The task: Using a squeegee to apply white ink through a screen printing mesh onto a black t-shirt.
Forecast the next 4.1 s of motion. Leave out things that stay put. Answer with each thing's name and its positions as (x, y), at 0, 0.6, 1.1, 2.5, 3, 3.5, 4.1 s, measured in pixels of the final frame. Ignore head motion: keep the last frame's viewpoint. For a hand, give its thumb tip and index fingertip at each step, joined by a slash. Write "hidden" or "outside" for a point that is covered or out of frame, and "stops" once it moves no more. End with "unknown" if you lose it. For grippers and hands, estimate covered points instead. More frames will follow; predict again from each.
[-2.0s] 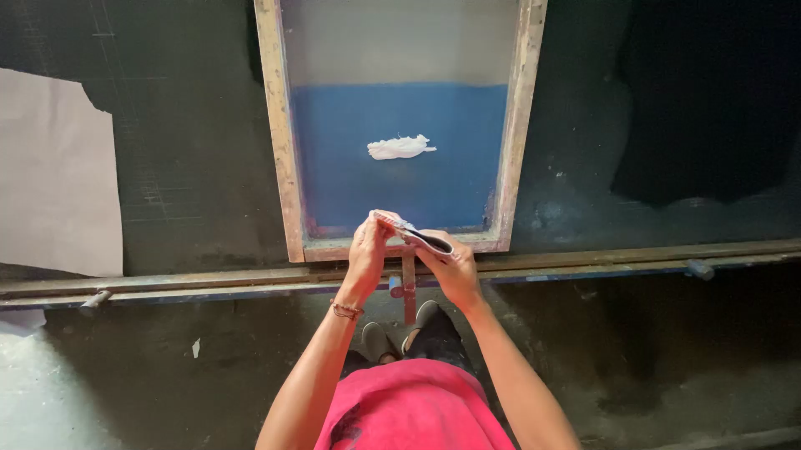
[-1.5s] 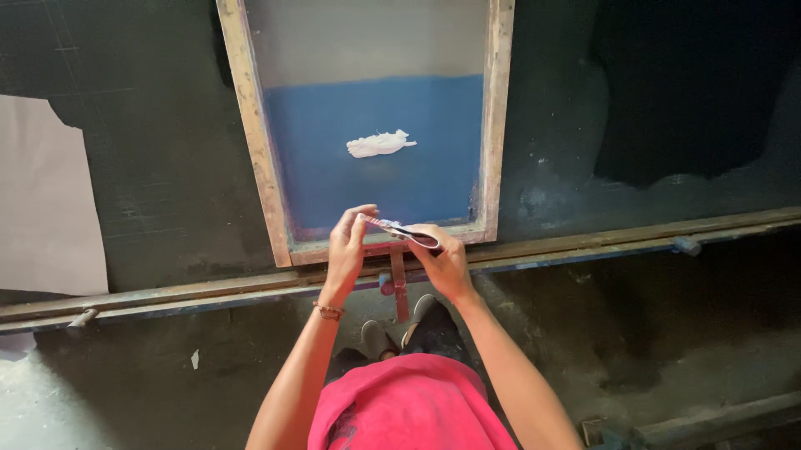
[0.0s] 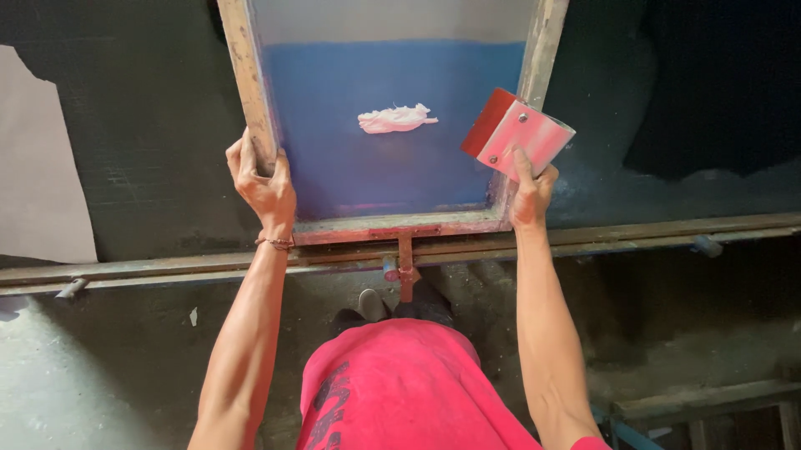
right hand: (513, 149)/(509, 160) (492, 144)/(495, 157) (501, 146)/(504, 150) (501, 149)/(506, 154) (499, 148)/(503, 150) (503, 150)/(508, 151) (509, 154)/(512, 153)

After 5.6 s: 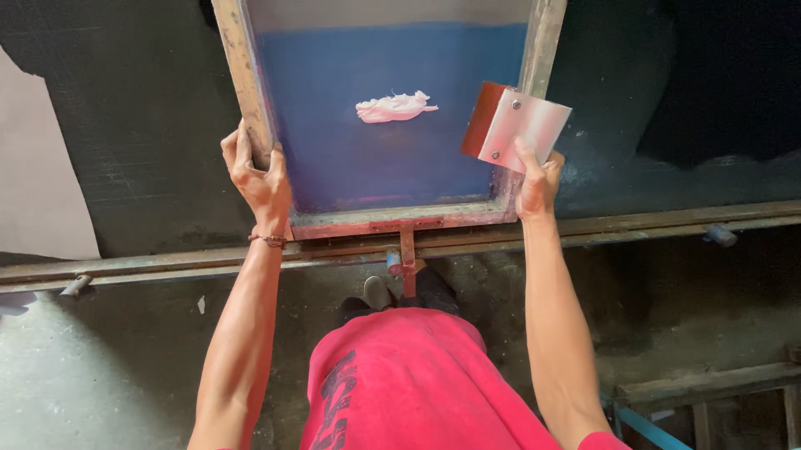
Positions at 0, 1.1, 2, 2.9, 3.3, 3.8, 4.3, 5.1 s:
squeegee with red blade: (516, 129) (407, 108) (403, 137) (402, 117) (402, 181) (401, 112) (401, 185) (401, 161)
left hand: (280, 147)/(245, 116) (382, 127)/(389, 109) (375, 157)/(378, 152) (379, 131)/(379, 127) (378, 200)/(381, 195) (380, 127)/(376, 121) (377, 200)/(380, 195) (379, 173)/(376, 172)
right hand: (506, 139)/(512, 140) (416, 115)/(427, 101) (434, 153)/(429, 143) (431, 128)/(430, 118) (434, 193)/(425, 184) (429, 121)/(429, 111) (433, 193)/(425, 182) (432, 172)/(425, 163)

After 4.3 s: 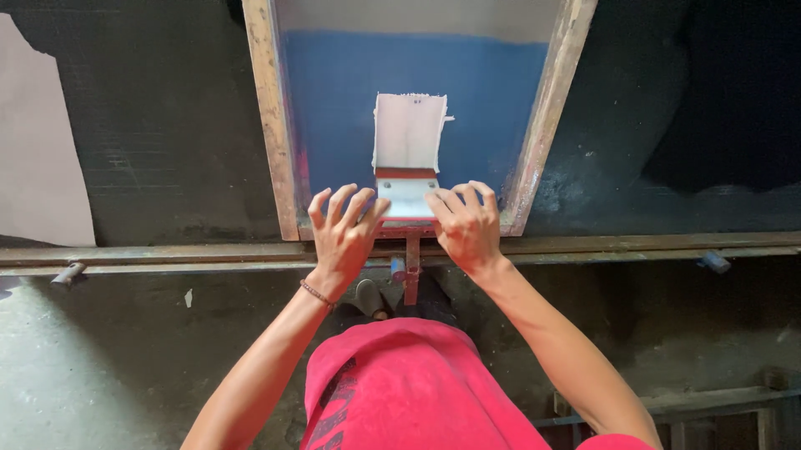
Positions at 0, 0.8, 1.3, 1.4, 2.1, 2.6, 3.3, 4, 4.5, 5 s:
squeegee with red blade: (405, 194) (407, 169) (407, 195) (410, 195) (505, 152) (504, 147) (530, 138) (544, 135) (545, 139) (542, 142)
wooden screen printing frame with blue mesh: (412, 108) (412, 108) (412, 108) (412, 108) (412, 108) (409, 96) (426, 94) (444, 75) stops
left hand: (380, 207)/(384, 202) (384, 181)/(382, 179) (380, 201)/(386, 191) (384, 195)/(388, 183) (301, 154)/(250, 125) (291, 143)/(259, 117) (302, 142)/(268, 110) (304, 145)/(276, 104) (313, 139)/(281, 105) (312, 141)/(281, 108)
right hand: (436, 204)/(429, 192) (436, 182)/(430, 173) (426, 201)/(431, 192) (425, 201)/(435, 193) (515, 169)/(525, 147) (508, 155)/(512, 143) (537, 149)/(538, 140) (561, 162)/(566, 156) (560, 156)/(552, 159) (555, 157)/(550, 161)

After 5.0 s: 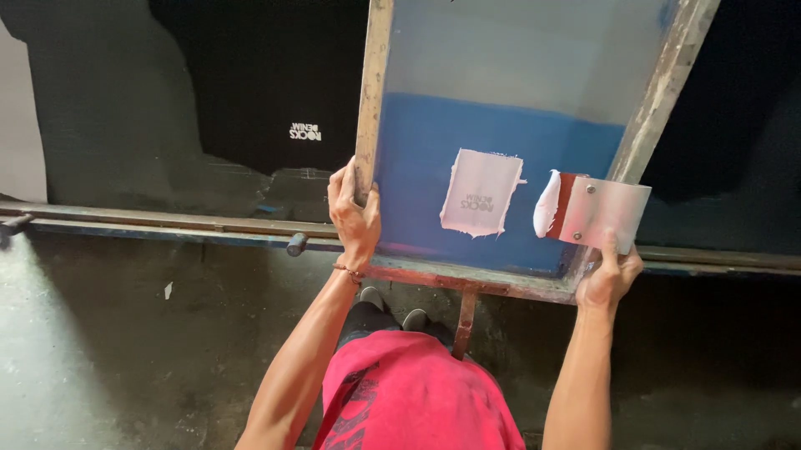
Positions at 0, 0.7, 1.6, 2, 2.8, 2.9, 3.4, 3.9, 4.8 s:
squeegee with red blade: (593, 211) (595, 210) (605, 209) (613, 212) (605, 216) (602, 215) (601, 214) (599, 215) (486, 208)
wooden screen printing frame with blue mesh: (506, 140) (508, 140) (502, 169) (509, 167) (507, 169) (506, 167) (503, 171) (503, 169) (506, 156)
left hand: (377, 187)/(357, 158) (370, 190)/(355, 159) (380, 187)/(358, 156) (380, 182)/(361, 151) (377, 184)/(359, 153) (377, 184)/(359, 152) (376, 182)/(360, 150) (375, 180)/(357, 151) (466, 209)/(461, 211)
right hand: (606, 226)/(601, 230) (612, 234)/(603, 228) (622, 216)/(611, 230) (629, 223)/(623, 231) (618, 219)/(617, 219) (616, 221)/(614, 219) (625, 218)/(613, 240) (616, 222)/(609, 220) (501, 225)/(505, 213)

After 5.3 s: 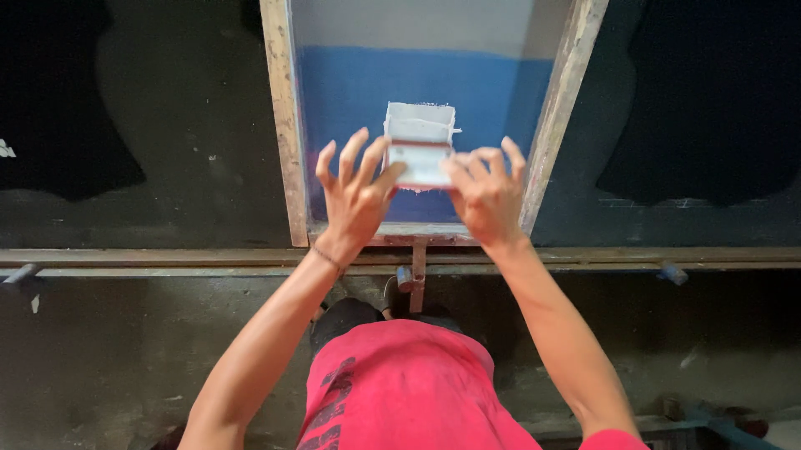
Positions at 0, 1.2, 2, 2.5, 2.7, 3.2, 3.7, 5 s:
squeegee with red blade: (419, 165) (422, 151) (422, 135) (414, 198) (417, 207) (485, 167) (528, 143) (534, 148)
left hand: (397, 170)/(395, 171) (399, 159)/(399, 160) (400, 139)/(399, 143) (393, 206)/(396, 207) (389, 215)/(397, 210) (345, 168)/(325, 137) (308, 141)/(266, 108) (304, 135)/(277, 105)
right hand: (439, 174)/(451, 164) (437, 168)/(446, 153) (439, 150)/(449, 137) (437, 211)/(436, 200) (433, 217)/(438, 205) (497, 180)/(493, 185) (533, 160)/(557, 133) (545, 161)/(543, 170)

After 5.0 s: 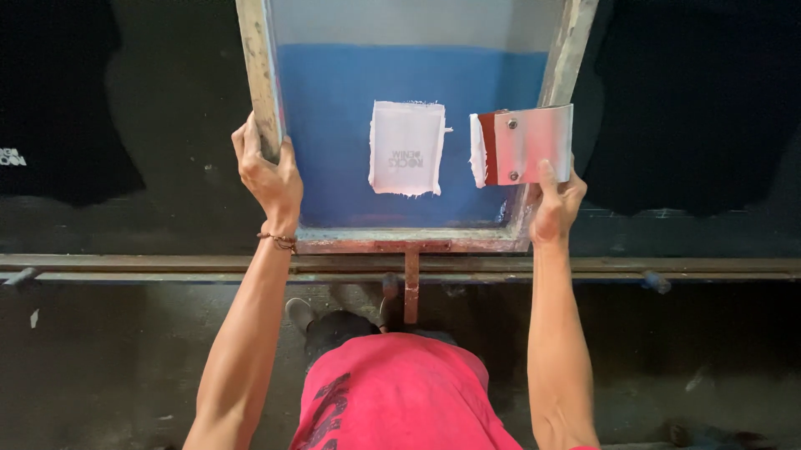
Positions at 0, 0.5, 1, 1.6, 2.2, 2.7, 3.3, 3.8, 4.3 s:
wooden screen printing frame with blue mesh: (413, 115) (406, 97) (409, 98) (409, 89) (413, 89) (414, 95) (414, 108) (414, 118) (409, 120)
left hand: (287, 139)/(256, 108) (289, 139)/(257, 106) (289, 139)/(257, 107) (288, 138)/(254, 107) (289, 142)/(258, 111) (288, 141)/(258, 109) (293, 139)/(260, 107) (293, 151)/(264, 121) (294, 154)/(261, 125)

